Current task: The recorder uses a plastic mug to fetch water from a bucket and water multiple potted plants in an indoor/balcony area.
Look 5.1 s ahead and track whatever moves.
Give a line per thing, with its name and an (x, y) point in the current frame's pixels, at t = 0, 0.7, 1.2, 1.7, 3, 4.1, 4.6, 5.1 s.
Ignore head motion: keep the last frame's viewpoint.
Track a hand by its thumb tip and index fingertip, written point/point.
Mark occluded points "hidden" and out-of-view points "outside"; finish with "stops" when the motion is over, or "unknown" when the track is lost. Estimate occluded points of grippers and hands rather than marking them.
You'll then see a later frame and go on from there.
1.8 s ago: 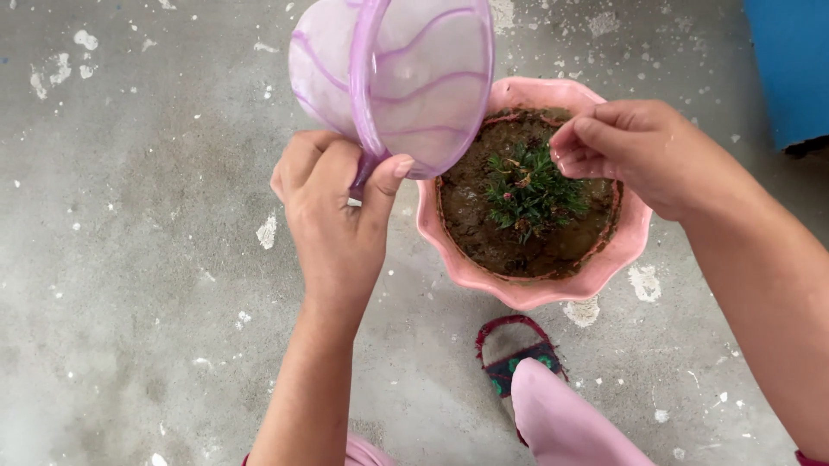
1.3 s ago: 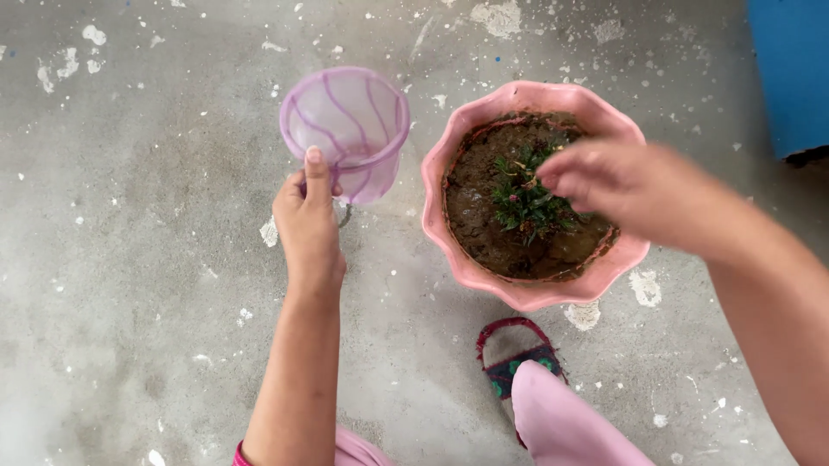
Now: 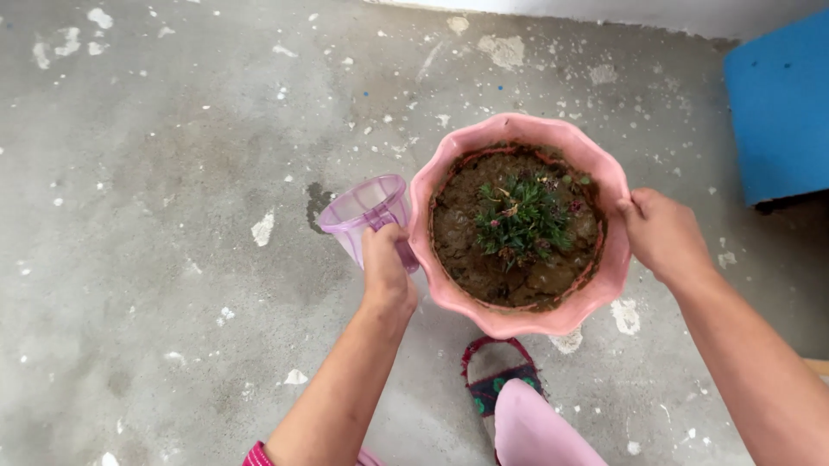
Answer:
translucent purple plastic mug: (368, 220) (154, 313) (140, 341) (140, 343) hidden hidden hidden hidden
pink scalloped pot with small green plant: (519, 227) (317, 310) (299, 326) (306, 320) (294, 290) (294, 290) hidden hidden
left hand: (400, 229)/(396, 222) (184, 313)/(189, 315) (166, 344)/(168, 350) (167, 351)/(179, 358) unknown
right hand: (621, 198)/(621, 205) (415, 278)/(424, 282) (385, 296)/(399, 298) (405, 295)/(422, 306) unknown

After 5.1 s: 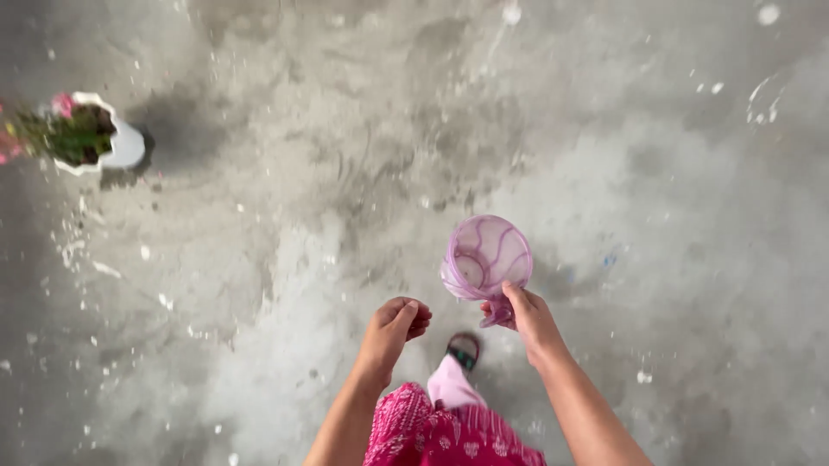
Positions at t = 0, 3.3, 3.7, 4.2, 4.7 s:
translucent purple plastic mug: (486, 260) outside outside outside outside
left hand: (413, 307)/(427, 315) outside outside outside outside
right hand: (509, 286)/(493, 296) outside outside outside outside

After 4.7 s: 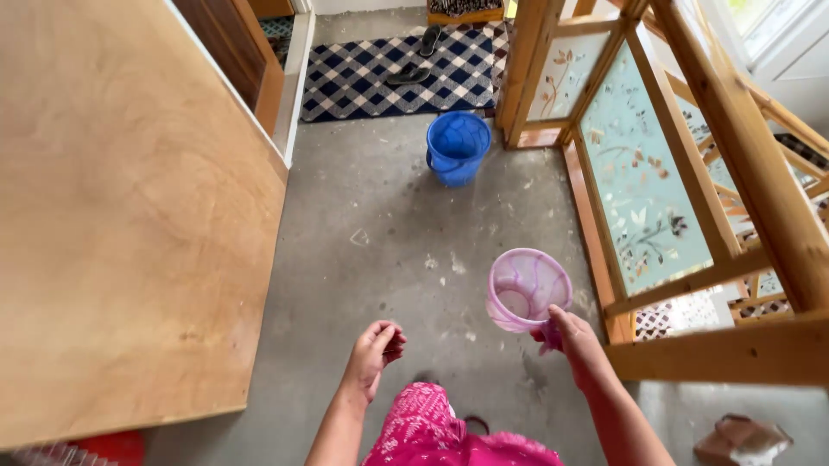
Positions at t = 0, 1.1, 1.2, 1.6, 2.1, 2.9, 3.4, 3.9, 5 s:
translucent purple plastic mug: (528, 291) (480, 116) (475, 128) (469, 161) (471, 164) (466, 158) (469, 139) (474, 144) (451, 60)
left hand: (390, 331)/(398, 335) (439, 131)/(444, 133) (442, 140)/(446, 142) (439, 156)/(443, 157) (435, 156)/(439, 157) (436, 150)/(441, 151) (442, 140)/(447, 141) (440, 139)/(445, 140) (450, 81)/(458, 91)
right hand: (556, 309)/(542, 325) (487, 116)/(494, 125) (481, 128)/(490, 136) (467, 164)/(477, 164) (467, 170)/(475, 169) (475, 157)/(478, 163) (478, 140)/(478, 147) (480, 139)/(483, 147) (479, 65)/(472, 72)

